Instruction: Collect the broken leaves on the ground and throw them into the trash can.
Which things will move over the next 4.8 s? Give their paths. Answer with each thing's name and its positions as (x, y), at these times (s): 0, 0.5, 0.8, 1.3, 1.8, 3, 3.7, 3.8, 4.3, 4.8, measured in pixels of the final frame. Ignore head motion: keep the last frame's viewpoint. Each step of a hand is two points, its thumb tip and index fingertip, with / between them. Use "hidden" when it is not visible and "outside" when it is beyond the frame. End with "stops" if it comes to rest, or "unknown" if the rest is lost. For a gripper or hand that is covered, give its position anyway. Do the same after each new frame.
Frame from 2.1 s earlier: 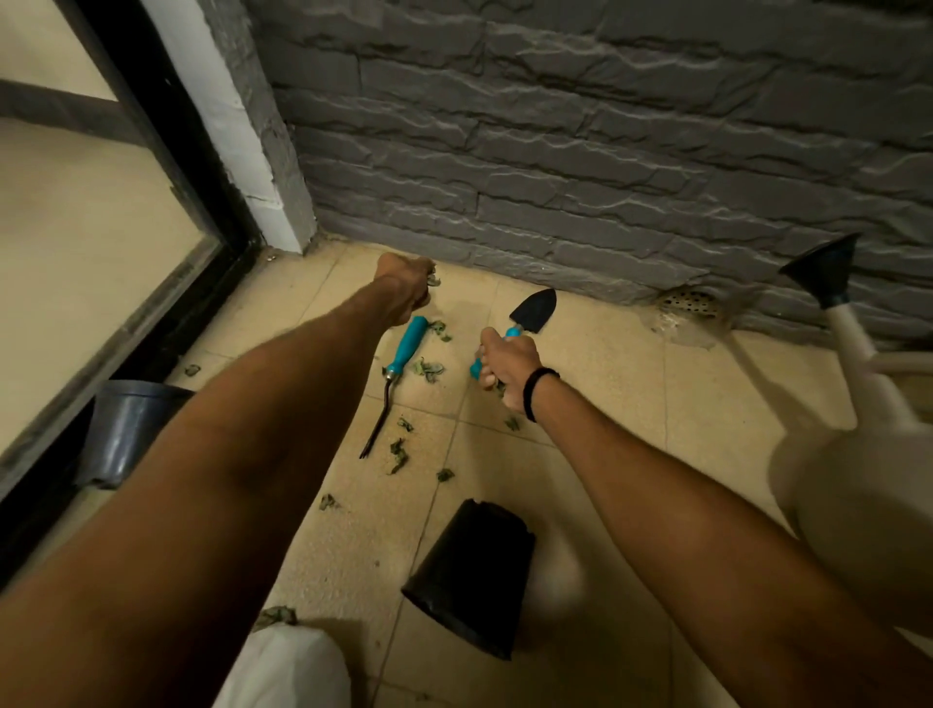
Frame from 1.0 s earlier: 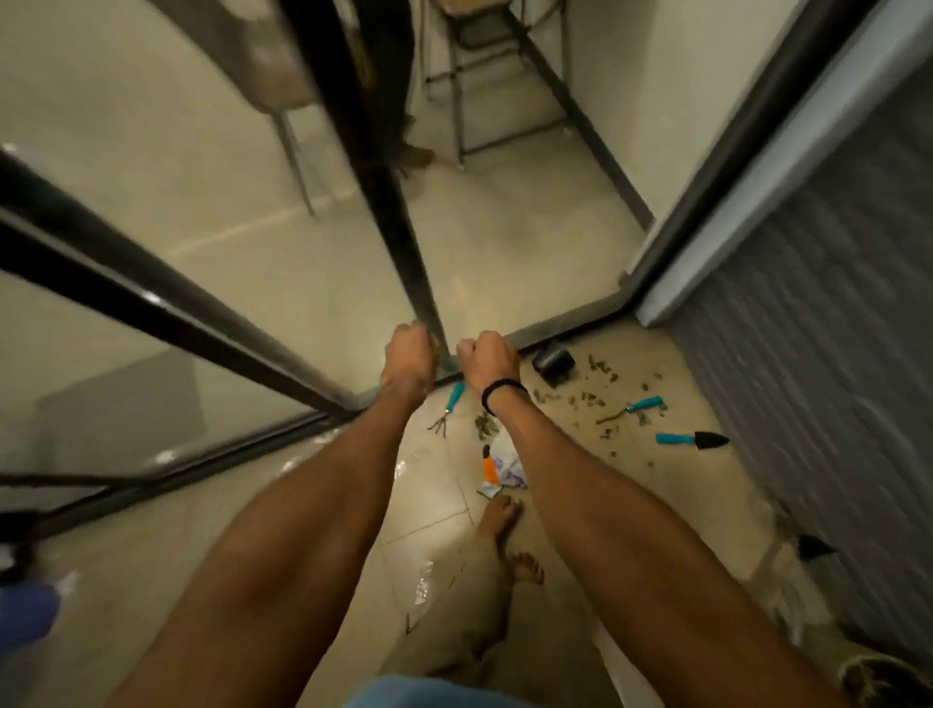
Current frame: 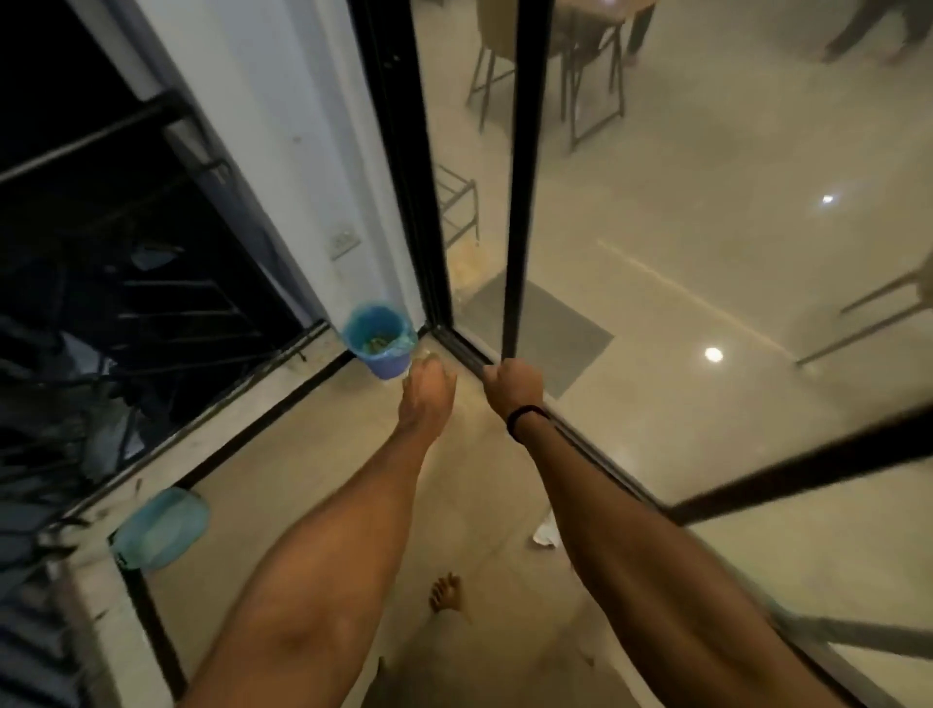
handful of broken green leaves: hidden hidden (350, 311) (364, 325) hidden hidden hidden hidden hidden hidden
left hand: (438, 369)/(435, 369) (354, 302)/(353, 309) (351, 308)/(349, 316) (356, 312)/(356, 327) (357, 311)/(364, 326) (380, 407)/(377, 402) (368, 349)/(354, 327) (367, 351)/(354, 323) (362, 306)/(350, 274) (424, 281)/(439, 245)
right hand: (484, 367)/(492, 386) (385, 286)/(391, 303) (372, 298)/(373, 309) (386, 311)/(376, 312) (385, 318)/(383, 319) (397, 401)/(397, 401) (372, 328)/(378, 326) (370, 330)/(378, 326) (379, 291)/(392, 285) (447, 297)/(470, 295)

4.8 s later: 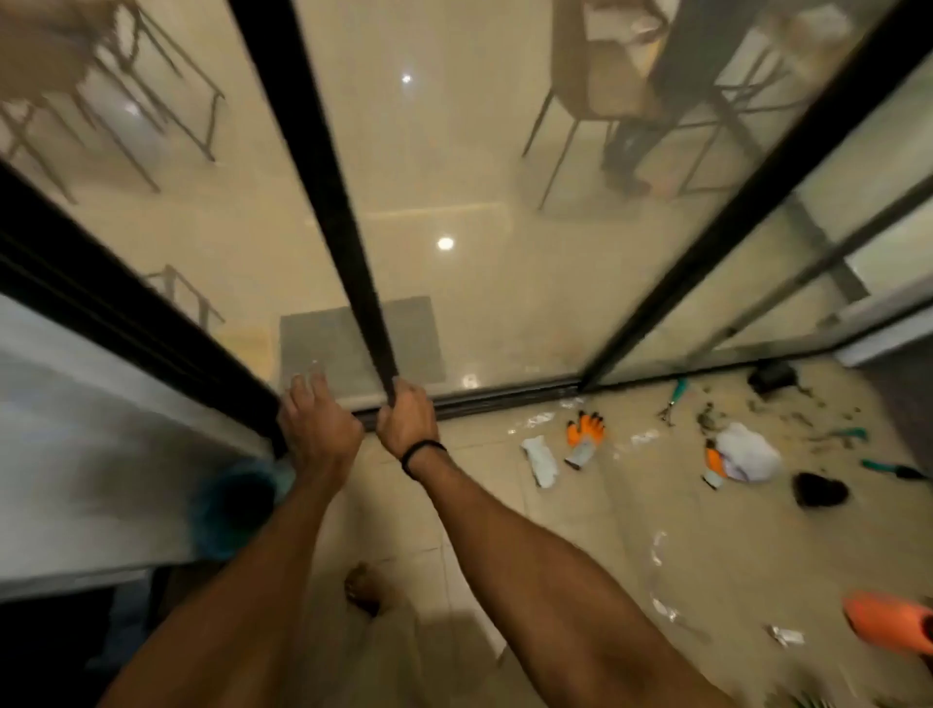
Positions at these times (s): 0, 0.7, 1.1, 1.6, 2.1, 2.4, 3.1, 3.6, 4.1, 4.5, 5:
bunch of crumpled leaf pieces: hidden hidden hidden (877, 443) (877, 443) (877, 443) (877, 443) (872, 441) (873, 442) (869, 440) (870, 419)
bunch of torn leaf pieces: hidden hidden hidden hidden (891, 445) (891, 445) (878, 430) (869, 421) (858, 420) hidden hidden
left hand: (359, 420)/(330, 371) (846, 445)/(850, 402) outside outside outside/(932, 436) (864, 458)/(869, 442) (856, 452)/(853, 449) (870, 429)/(869, 427) (864, 409)/(851, 412) (860, 424)/(854, 414) (851, 416)/(848, 409)
right hand: (403, 411)/(412, 386) (914, 473)/(918, 465) outside outside outside (877, 483)/(885, 481) (865, 458)/(869, 454) (871, 444)/(876, 448) (878, 444)/(881, 441) (871, 444)/(868, 439) (872, 417)/(873, 419)

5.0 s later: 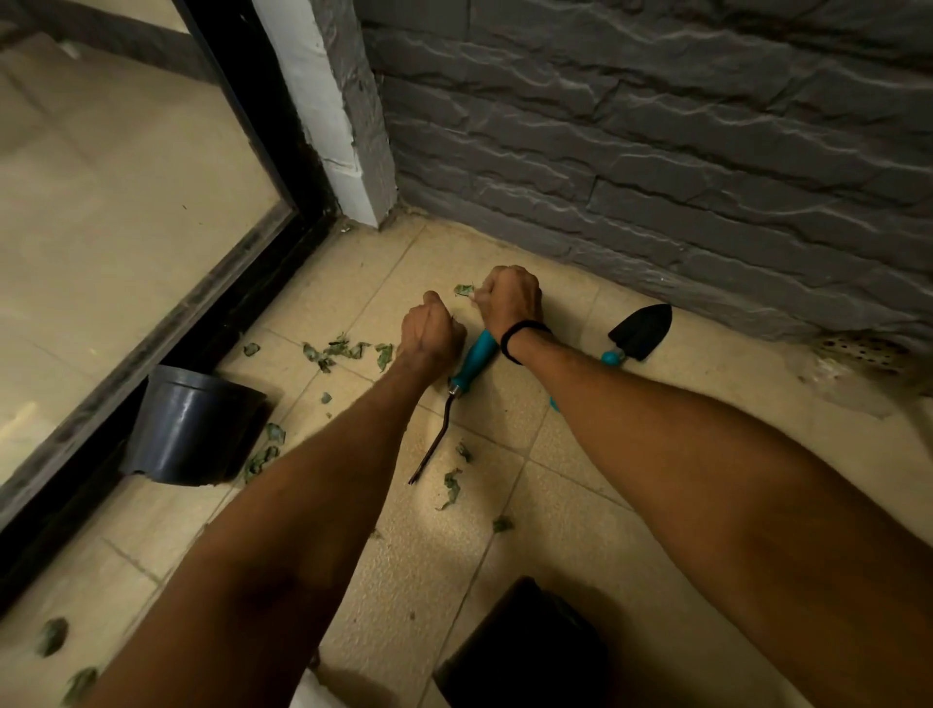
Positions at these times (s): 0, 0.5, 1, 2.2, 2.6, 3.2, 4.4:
bunch of crumpled leaf pieces: (480, 295) (442, 311) (406, 326) (390, 336) (367, 341) (335, 347) (382, 327)
left hand: (451, 319)/(438, 308) (386, 300)/(396, 329) (313, 266)/(337, 286) (335, 302)/(336, 299) (272, 275)/(262, 298) (264, 347)/(252, 344) (327, 354)/(316, 350)
right hand: (475, 287)/(486, 287) (461, 292)/(461, 280) (402, 316)/(408, 315) (385, 323)/(383, 325) (332, 336)/(352, 326) (341, 350)/(343, 335) (371, 314)/(366, 312)

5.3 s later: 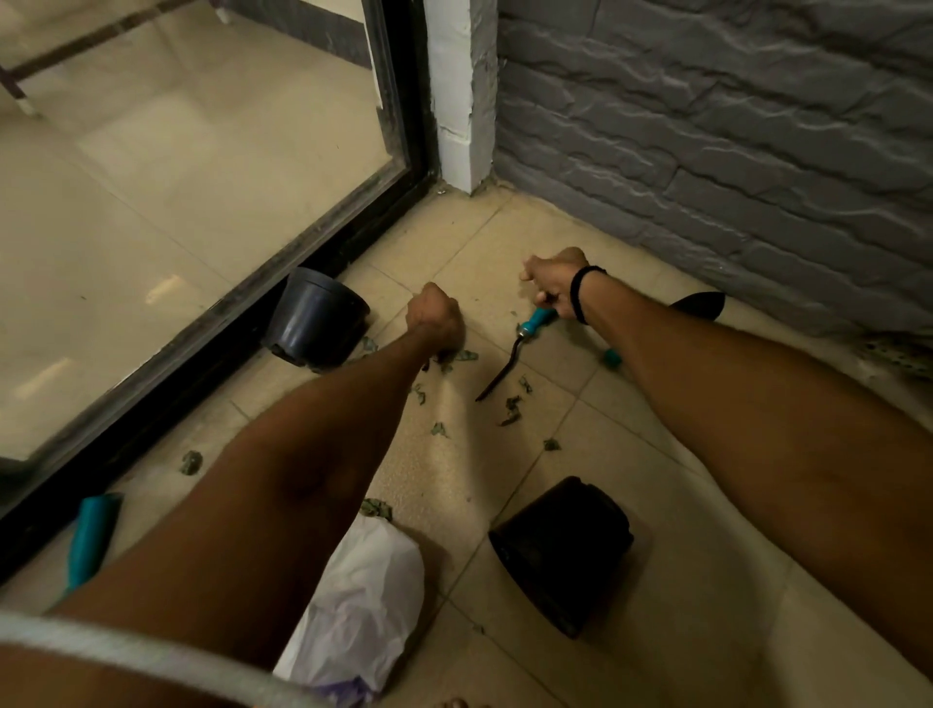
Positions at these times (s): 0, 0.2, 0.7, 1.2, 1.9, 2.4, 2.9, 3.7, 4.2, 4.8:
bunch of crumpled leaf pieces: hidden hidden hidden (520, 294) (535, 319) (549, 340) (543, 356) (534, 383) (544, 389) hidden
left hand: (452, 303)/(443, 298) (462, 291)/(464, 302) (462, 292)/(462, 301) (452, 306)/(450, 304) (456, 316)/(452, 311) (465, 331)/(457, 309) (481, 350)/(476, 345) (511, 416)/(499, 397) (512, 408)/(502, 393) (502, 356)/(484, 351)
right hand: (528, 263)/(528, 275) (499, 306)/(527, 296) (510, 323)/(517, 303) (519, 285)/(513, 282) (507, 290)/(509, 299) (540, 329)/(535, 329) (508, 390)/(527, 365) (518, 349)/(534, 355) (523, 356)/(530, 369) (531, 437)/(564, 431)

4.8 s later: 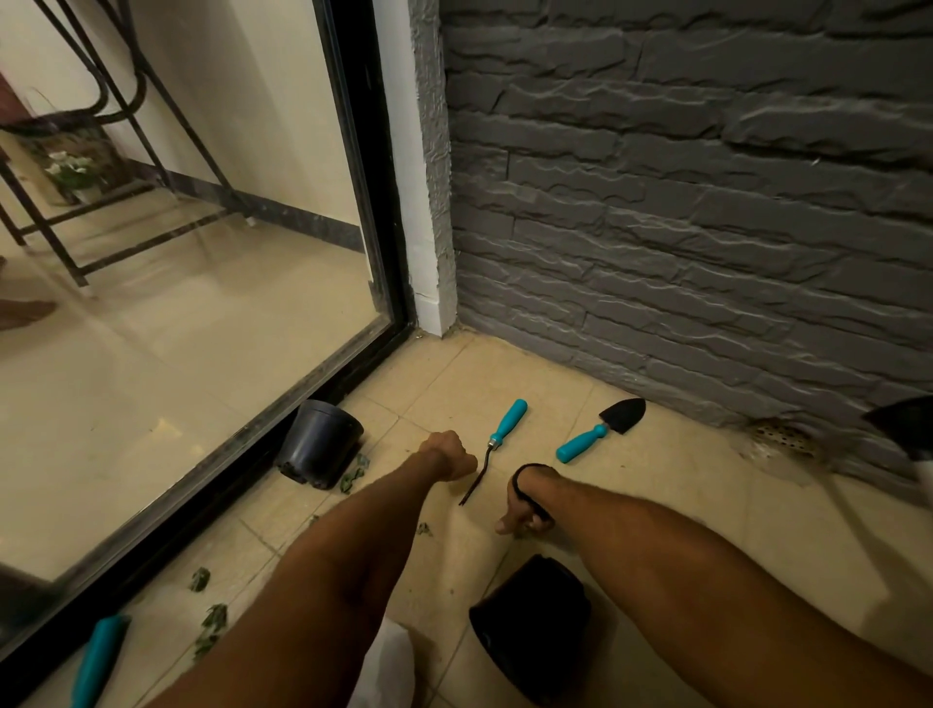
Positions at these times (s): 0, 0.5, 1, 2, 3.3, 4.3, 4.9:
bunch of crumpled leaf pieces: hidden hidden (479, 457) hidden hidden (424, 445) (418, 456)
left hand: (471, 459)/(457, 456) (453, 443)/(447, 452) (424, 437)/(423, 447) (410, 433)/(398, 444) (412, 446)/(409, 447) stops
right hand: (500, 526)/(527, 518) (492, 496)/(502, 513) (478, 454)/(474, 443) (440, 456)/(447, 447) (435, 447)/(438, 457) (431, 444)/(420, 446) (420, 456)/(431, 447)

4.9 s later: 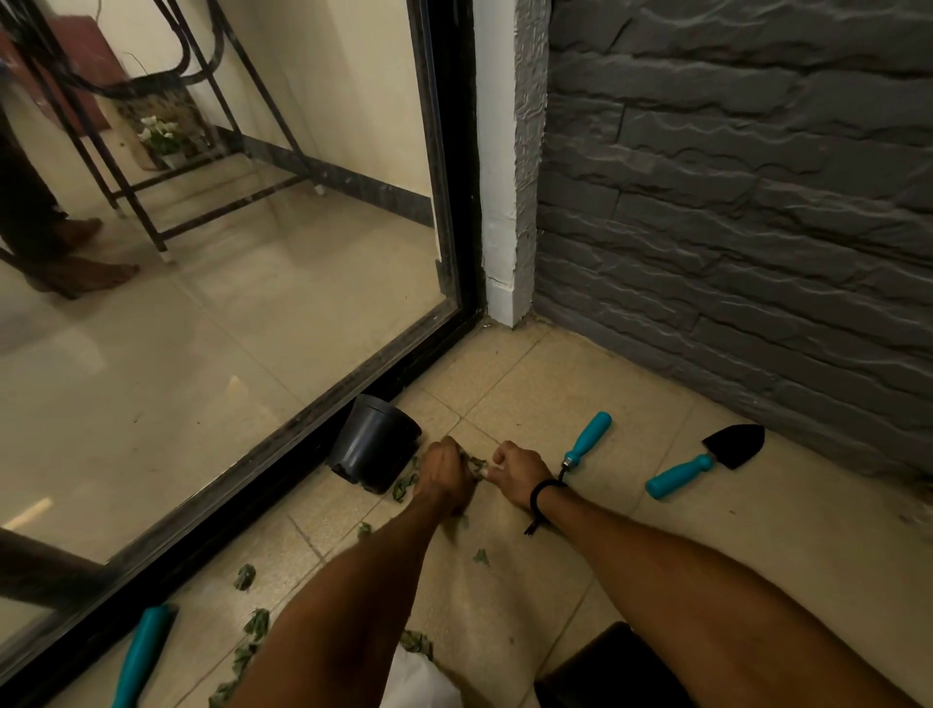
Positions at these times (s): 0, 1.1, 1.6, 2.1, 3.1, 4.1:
bunch of crumpled leaf pieces: (480, 467) (465, 455) (463, 506) (455, 505) (440, 503) (422, 482)
bunch of torn leaf pieces: hidden (338, 516) (371, 516) hidden hidden hidden
left hand: (468, 458)/(464, 454) (362, 498)/(353, 531) (390, 495)/(381, 530) (378, 526)/(357, 519) (376, 520)/(383, 535) (378, 516)/(381, 515)
right hand: (482, 469)/(494, 457) (449, 439)/(447, 442) (453, 468)/(452, 485) (438, 502)/(456, 483) (442, 472)/(435, 484) (416, 487)/(426, 476)

